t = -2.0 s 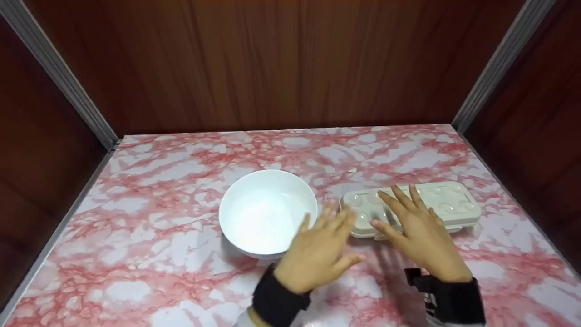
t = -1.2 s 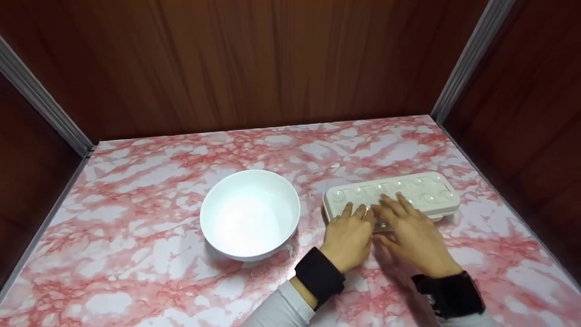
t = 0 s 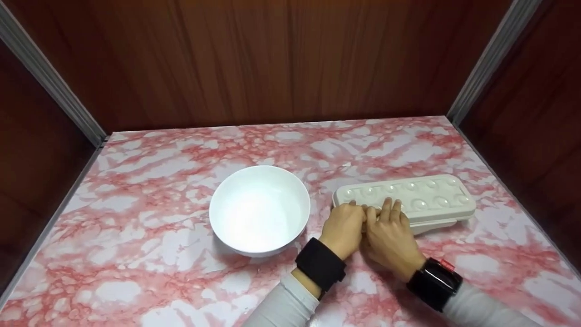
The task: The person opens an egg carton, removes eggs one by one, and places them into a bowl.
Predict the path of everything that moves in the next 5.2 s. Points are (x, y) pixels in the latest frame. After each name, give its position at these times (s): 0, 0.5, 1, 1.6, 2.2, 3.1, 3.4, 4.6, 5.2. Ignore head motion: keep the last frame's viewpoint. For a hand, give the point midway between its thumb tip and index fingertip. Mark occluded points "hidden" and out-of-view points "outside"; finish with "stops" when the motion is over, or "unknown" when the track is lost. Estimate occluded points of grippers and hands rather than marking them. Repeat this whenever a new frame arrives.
beige plastic egg carton: (404, 201) (404, 201) (403, 202) (404, 205) (405, 203) (408, 192) (408, 187) (399, 181) (400, 182)
left hand: (368, 216) (364, 220) (363, 220) (364, 218) (360, 210) (361, 171) (357, 159) (364, 213) (360, 218)
right hand: (375, 215) (400, 217) (437, 202) (439, 216) (441, 208) (452, 169) (446, 155) (434, 139) (443, 140)

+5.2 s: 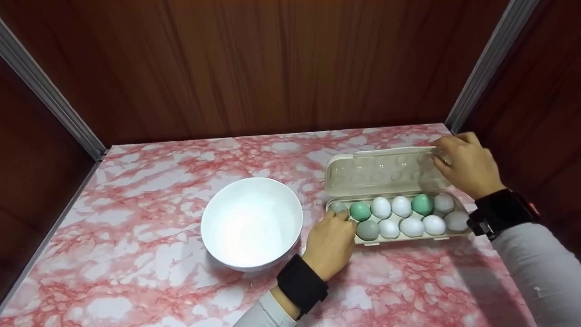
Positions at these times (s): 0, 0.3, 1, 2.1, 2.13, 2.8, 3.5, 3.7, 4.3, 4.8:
white egg: (344, 234) (344, 234) (344, 234) (337, 231) (338, 231) (338, 231) (339, 226) (340, 223) (332, 214) (319, 206)
left hand: (354, 230) (352, 225) (311, 231) (233, 264) stops
right hand: (437, 150) (442, 148) (448, 143) (338, 224) (338, 224) (342, 228) (346, 218) (347, 215) (340, 206) (326, 198)

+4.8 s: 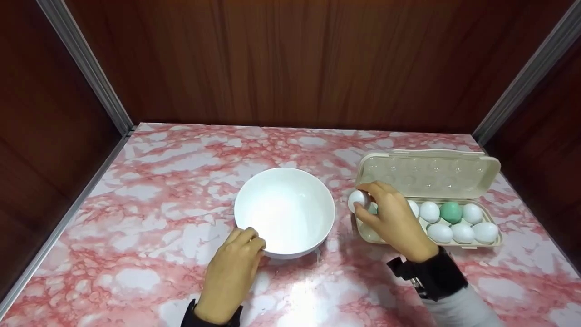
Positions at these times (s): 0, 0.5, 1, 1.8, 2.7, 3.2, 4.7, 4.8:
white egg: (358, 201) (339, 195) (317, 191) (285, 189) (268, 187) (267, 186) (263, 195) (262, 196)
right hand: (362, 194) (343, 189) (319, 184) (290, 183) (276, 179) (275, 185) (275, 197) (274, 198)

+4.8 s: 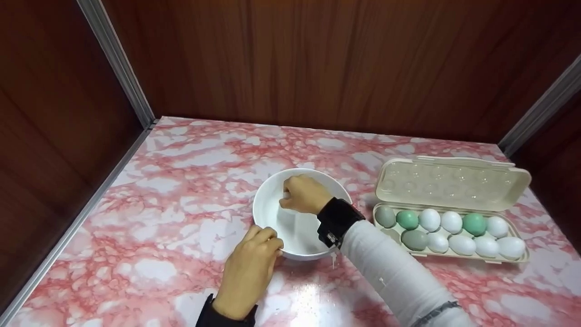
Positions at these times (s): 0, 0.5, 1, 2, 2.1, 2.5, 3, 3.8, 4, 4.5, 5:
white egg: (287, 196) (282, 200) (283, 203) (314, 218) stops
right hand: (292, 198) (289, 202) (288, 201) (305, 178) (313, 177) (345, 172) (374, 180) (386, 207) stops

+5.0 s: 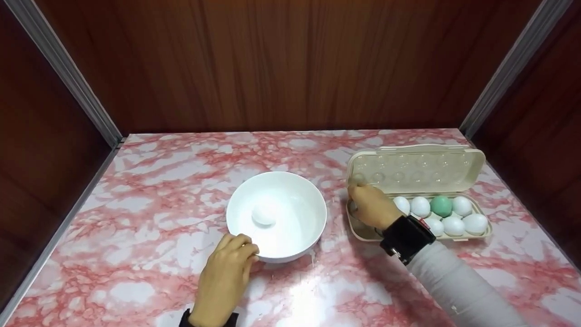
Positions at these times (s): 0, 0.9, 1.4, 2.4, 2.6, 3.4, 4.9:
gray-green egg: (354, 207) (358, 199) (358, 186) (333, 172) (324, 172) (291, 181) (275, 202)
right hand: (359, 202) (367, 197) (365, 185) (338, 172) (328, 171) (295, 178) (281, 197)

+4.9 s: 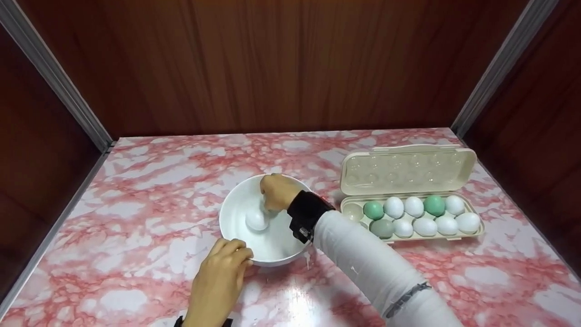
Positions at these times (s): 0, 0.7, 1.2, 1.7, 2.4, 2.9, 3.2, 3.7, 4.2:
gray-green egg: (269, 205) (270, 211) (277, 215) stops
right hand: (275, 199) (274, 199) (273, 188) (309, 175) (364, 192) (379, 207) (381, 218) (381, 228) (383, 229)

